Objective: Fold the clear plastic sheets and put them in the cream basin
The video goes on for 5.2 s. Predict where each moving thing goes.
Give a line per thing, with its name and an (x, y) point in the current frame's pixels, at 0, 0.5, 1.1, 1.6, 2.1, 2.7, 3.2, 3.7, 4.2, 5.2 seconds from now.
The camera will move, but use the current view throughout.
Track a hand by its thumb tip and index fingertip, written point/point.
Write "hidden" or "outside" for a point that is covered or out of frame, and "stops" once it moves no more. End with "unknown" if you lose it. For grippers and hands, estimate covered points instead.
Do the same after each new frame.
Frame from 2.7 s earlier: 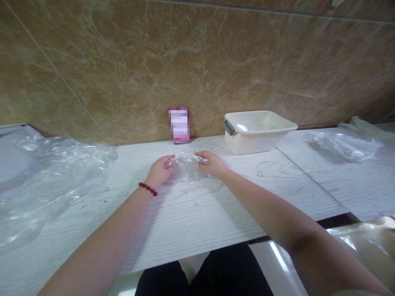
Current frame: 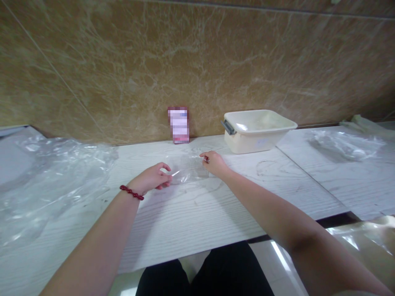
clear plastic sheet: (186, 168) (186, 168) (185, 168) (186, 168) (185, 170) (187, 167) (188, 168) (193, 167) (196, 170) (196, 169)
left hand: (174, 178)/(171, 174) (172, 177)/(170, 176) (165, 161)/(163, 156) (171, 170)/(170, 160) (170, 168)/(169, 159) (186, 168)/(186, 159) (184, 168)/(178, 159) (184, 168)/(176, 158) (191, 175)/(186, 161) (191, 168)/(196, 165)
right hand: (204, 161)/(199, 157) (204, 162)/(199, 157) (205, 161)/(199, 155) (203, 162)/(200, 157) (189, 166)/(187, 157) (189, 169)/(188, 158) (190, 167)/(194, 154) (206, 170)/(206, 168) (208, 176)/(208, 177) (213, 146)/(204, 145)

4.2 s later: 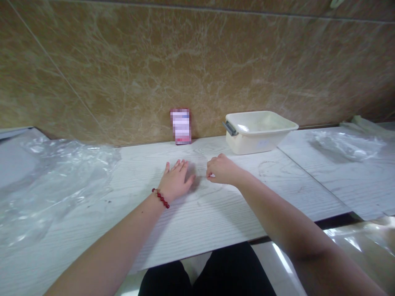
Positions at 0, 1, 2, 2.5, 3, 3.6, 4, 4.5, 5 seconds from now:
clear plastic sheet: (199, 170) (199, 170) (187, 168) (190, 167) (193, 172) (195, 169) (195, 169) (194, 165) (191, 164)
left hand: (194, 176)/(189, 162) (194, 169)/(199, 166) (179, 161)/(183, 157) (183, 169)/(186, 160) (184, 168)/(185, 164) (179, 168)/(180, 165) (183, 164)/(187, 165) (182, 165)/(178, 162) (182, 164)/(181, 158)
right hand: (210, 176)/(210, 177) (216, 146)/(206, 146) (202, 168)/(199, 165) (203, 160)/(199, 157) (205, 158)/(203, 157) (208, 162)/(208, 164) (211, 162)/(208, 164) (205, 158)/(206, 154) (199, 168)/(199, 168)

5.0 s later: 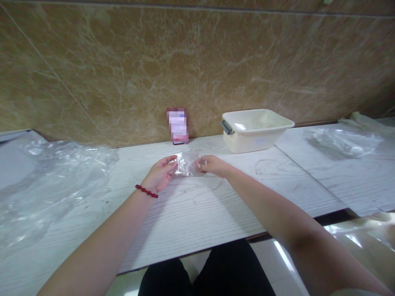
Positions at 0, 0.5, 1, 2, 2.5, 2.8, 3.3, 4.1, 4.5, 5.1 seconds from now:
right hand: (195, 168)/(195, 167) (197, 165)/(198, 163) (202, 150)/(199, 157) (202, 153)/(204, 153) (198, 159)/(199, 160) (199, 157)/(201, 157) (200, 158)/(202, 144) (203, 151)/(204, 155) (199, 161)/(197, 152) (201, 160)/(198, 146)

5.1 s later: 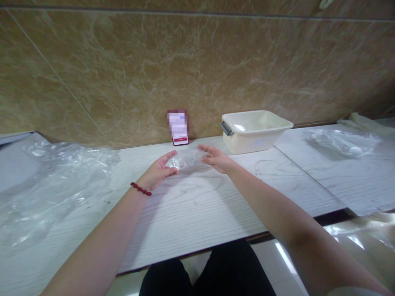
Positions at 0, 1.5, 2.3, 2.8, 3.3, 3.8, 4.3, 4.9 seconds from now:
clear plastic sheet: (186, 160) (190, 160) (188, 173) (195, 161) (242, 106) (245, 124) (246, 129) (246, 128)
left hand: (178, 170)/(177, 152) (179, 162)/(176, 150) (185, 168)/(185, 158) (188, 171)/(181, 151) (186, 167)/(184, 152) (186, 166)/(184, 153) (185, 165)/(183, 154) (186, 166)/(185, 156)
right hand: (201, 160)/(198, 147) (198, 157)/(198, 154) (193, 161)/(195, 163) (200, 154)/(202, 154) (248, 96)/(248, 94) (252, 116)/(252, 117) (250, 130)/(252, 124) unknown

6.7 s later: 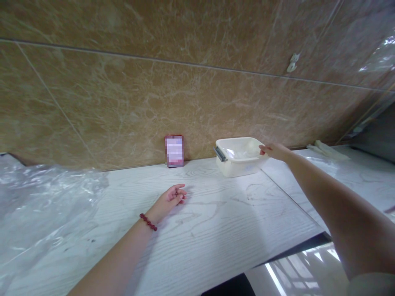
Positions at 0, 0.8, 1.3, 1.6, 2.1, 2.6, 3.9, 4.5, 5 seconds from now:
clear plastic sheet: hidden hidden hidden hidden hidden hidden (13, 242) outside outside
left hand: (183, 195)/(185, 186) (185, 196)/(186, 189) (185, 196)/(187, 189) (183, 197)/(186, 186) (174, 203)/(179, 198) (127, 218)/(134, 205) outside outside outside
right hand: (259, 147)/(262, 155) (243, 160)/(240, 157) (178, 186)/(175, 185) (175, 187)/(172, 189) (174, 189)/(171, 193) stops

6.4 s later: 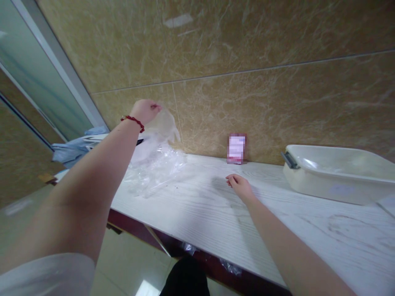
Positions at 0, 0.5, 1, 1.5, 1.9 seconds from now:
clear plastic sheet: (156, 140) (175, 156) (207, 189) (216, 205) (237, 183)
left hand: (162, 109)/(159, 110) (202, 122)/(204, 123) (237, 174)/(237, 176) (223, 176)/(224, 168) (232, 151)/(230, 150)
right hand: (230, 177)/(226, 180) (229, 176)/(227, 175) (233, 192)/(237, 165) (244, 174)/(244, 173) (254, 151)/(256, 153)

